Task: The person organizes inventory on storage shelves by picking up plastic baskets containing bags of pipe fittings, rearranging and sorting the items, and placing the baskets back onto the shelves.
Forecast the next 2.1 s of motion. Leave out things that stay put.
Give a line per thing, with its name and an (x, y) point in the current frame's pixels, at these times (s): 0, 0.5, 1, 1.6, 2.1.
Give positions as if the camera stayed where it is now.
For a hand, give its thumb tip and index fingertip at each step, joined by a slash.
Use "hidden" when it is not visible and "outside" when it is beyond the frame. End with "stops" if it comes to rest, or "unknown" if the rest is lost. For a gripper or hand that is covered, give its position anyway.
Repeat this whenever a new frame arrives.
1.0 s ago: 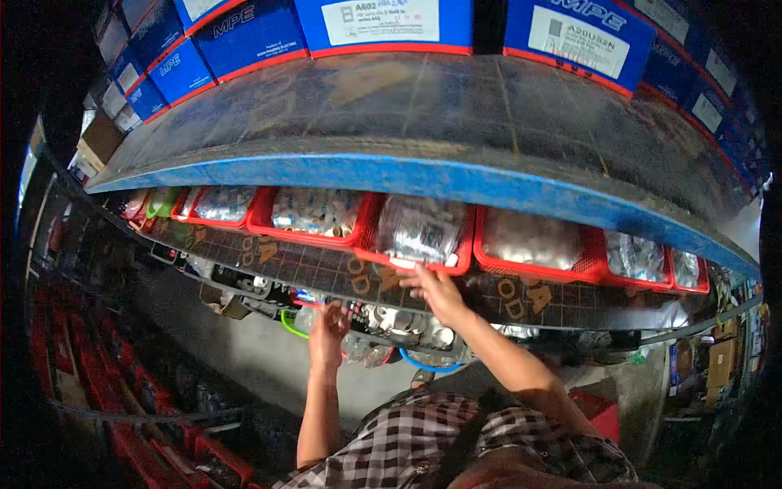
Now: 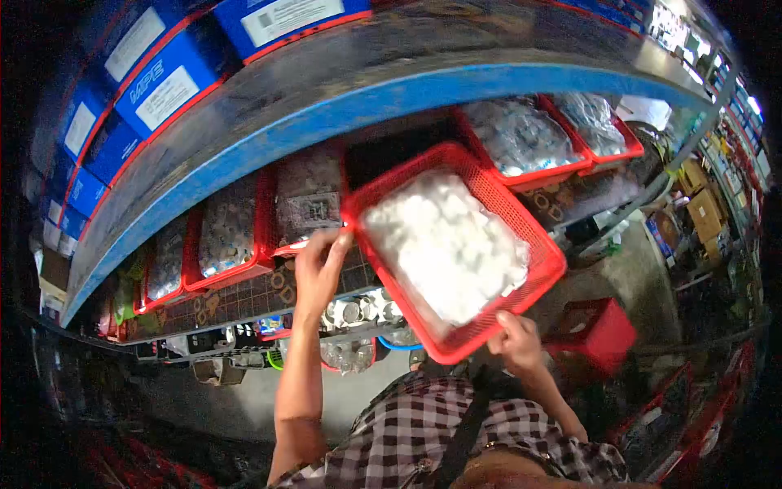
red plastic basket with bag of white pipe fittings: (450, 251) (491, 298) (411, 273) (421, 188) hidden
left hand: (345, 240)/(345, 237) (396, 294)/(378, 302) (399, 361)/(421, 365) (421, 203)/(447, 221) (414, 193)/(441, 208)
right hand: (499, 312)/(494, 329) (579, 315)/(571, 313) (427, 179)/(430, 170) (540, 164)/(543, 165) (540, 162)/(542, 167)

